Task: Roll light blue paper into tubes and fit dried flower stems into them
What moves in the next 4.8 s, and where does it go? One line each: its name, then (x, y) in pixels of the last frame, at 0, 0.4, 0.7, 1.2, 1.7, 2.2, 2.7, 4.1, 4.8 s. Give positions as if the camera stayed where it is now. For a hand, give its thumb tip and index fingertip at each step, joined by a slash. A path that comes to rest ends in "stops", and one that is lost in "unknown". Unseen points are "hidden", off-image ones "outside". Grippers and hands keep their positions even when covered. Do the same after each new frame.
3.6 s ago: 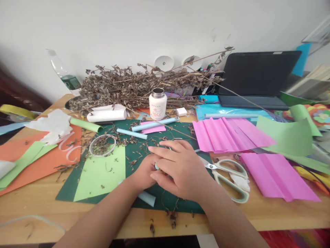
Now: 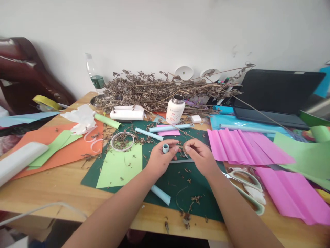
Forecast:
small dried flower sprig: (182, 148) (181, 151) (184, 151) (182, 152) (182, 150) (181, 151) (179, 150) (180, 150) (189, 144)
left hand: (177, 147)/(178, 143) (178, 147)/(177, 151) (181, 151)/(180, 154) (182, 151)/(180, 153) (179, 148)/(178, 152) stops
right hand: (186, 147)/(185, 150) (185, 148)/(185, 151) (187, 145)/(187, 147) (183, 149)/(183, 152) (186, 148)/(185, 150) (183, 151)/(182, 158) (184, 153)/(179, 155) (181, 151)/(181, 155) (191, 142)/(192, 147)

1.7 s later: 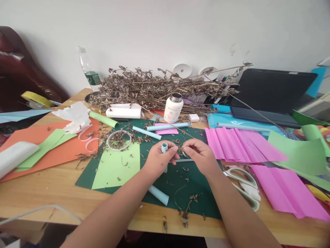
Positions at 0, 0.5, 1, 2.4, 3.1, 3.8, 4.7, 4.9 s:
small dried flower sprig: (181, 149) (179, 150) (178, 149) (179, 149) (187, 143) (177, 150) (179, 148) (184, 146)
right hand: (185, 147)/(184, 149) (182, 150)/(181, 156) (183, 152)/(178, 154) (180, 150)/(180, 154) (190, 141)/(190, 146) (179, 150)/(179, 153) (182, 150)/(182, 155) (187, 145)/(186, 148)

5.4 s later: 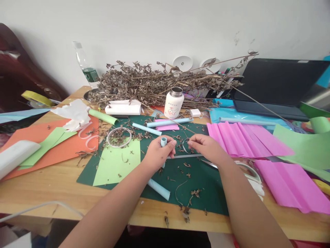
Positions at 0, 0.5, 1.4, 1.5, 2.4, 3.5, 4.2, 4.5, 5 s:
light blue paper tube: (163, 147) (165, 145) (166, 155) (166, 156) (168, 162) (177, 156) (177, 157) (178, 156) (173, 154)
left hand: (176, 141)/(174, 146) (177, 143)/(176, 147) (178, 142)/(176, 148) (177, 142)/(175, 150) (183, 151)/(185, 137) (186, 159)/(187, 160) (184, 161)/(187, 162) (189, 159)/(190, 158) (184, 156)/(189, 153)
right hand: (188, 143)/(190, 148) (188, 141)/(187, 147) (181, 146)/(172, 140) (180, 146)/(171, 139) (191, 140)/(184, 137) (183, 159)/(176, 150) (180, 163)/(177, 161) (191, 160)/(184, 158) (174, 165)/(174, 169)

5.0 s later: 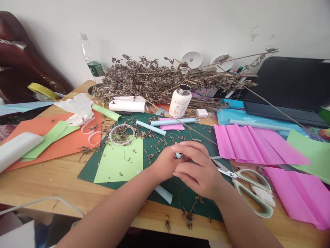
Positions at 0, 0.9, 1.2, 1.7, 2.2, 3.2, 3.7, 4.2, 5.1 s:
light blue paper tube: (178, 156) (182, 154) (184, 158) (185, 160) (186, 161) (184, 160) (186, 165) (166, 154) outside
left hand: (190, 158)/(195, 156) (190, 159)/(198, 145) (193, 162)/(198, 159) (197, 165)/(202, 155) (194, 165)/(203, 156) (191, 163)/(201, 160) (196, 168)/(204, 167) (153, 127)/(174, 145) (64, 241)/outside
right hand: (179, 168)/(179, 172) (187, 156)/(187, 159) (192, 156)/(188, 158) (205, 177)/(189, 165) (192, 177)/(186, 162) (192, 170)/(185, 160) (193, 171)/(189, 169) unknown

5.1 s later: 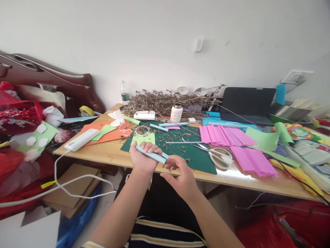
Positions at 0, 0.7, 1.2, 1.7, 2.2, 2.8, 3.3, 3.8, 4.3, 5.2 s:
light blue paper tube: (152, 155) (152, 146) (148, 141) (175, 139) (179, 133) (182, 143) (180, 141) (161, 129) (164, 133) (176, 136)
left hand: (139, 140)/(143, 150) (139, 137)/(144, 142) (137, 128)/(142, 136) (176, 142)/(181, 135) (180, 137)/(185, 134) (182, 145)/(184, 143) (184, 139)/(183, 144) (158, 123)/(160, 126) (158, 125)/(161, 128) (181, 136)/(180, 138)
right hand: (164, 172)/(167, 159) (165, 151)/(165, 151) (174, 143)/(174, 144) (175, 130)/(175, 130) (181, 132)/(178, 133) (186, 135)/(182, 133) (190, 128)/(187, 130) (192, 131)/(192, 135) (190, 137)/(191, 138) (185, 132)/(185, 133)

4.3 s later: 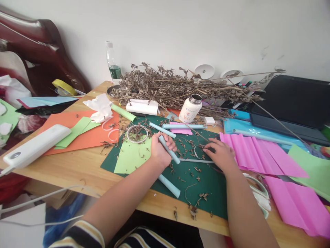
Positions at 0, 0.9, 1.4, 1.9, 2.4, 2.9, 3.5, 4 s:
light blue paper tube: (169, 149) (192, 164) (198, 170) stops
left hand: (161, 132)/(165, 141) (203, 169)/(197, 167) (205, 177)/(204, 178) (205, 177)/(203, 178) (206, 177)/(200, 175) (203, 175)/(201, 176) stops
right hand: (204, 148)/(204, 149) (203, 149)/(200, 148) (203, 165)/(200, 163) (208, 172)/(200, 171) (220, 170)/(208, 165) (212, 176)/(200, 171) (233, 147)/(220, 145) (205, 150)/(201, 148)

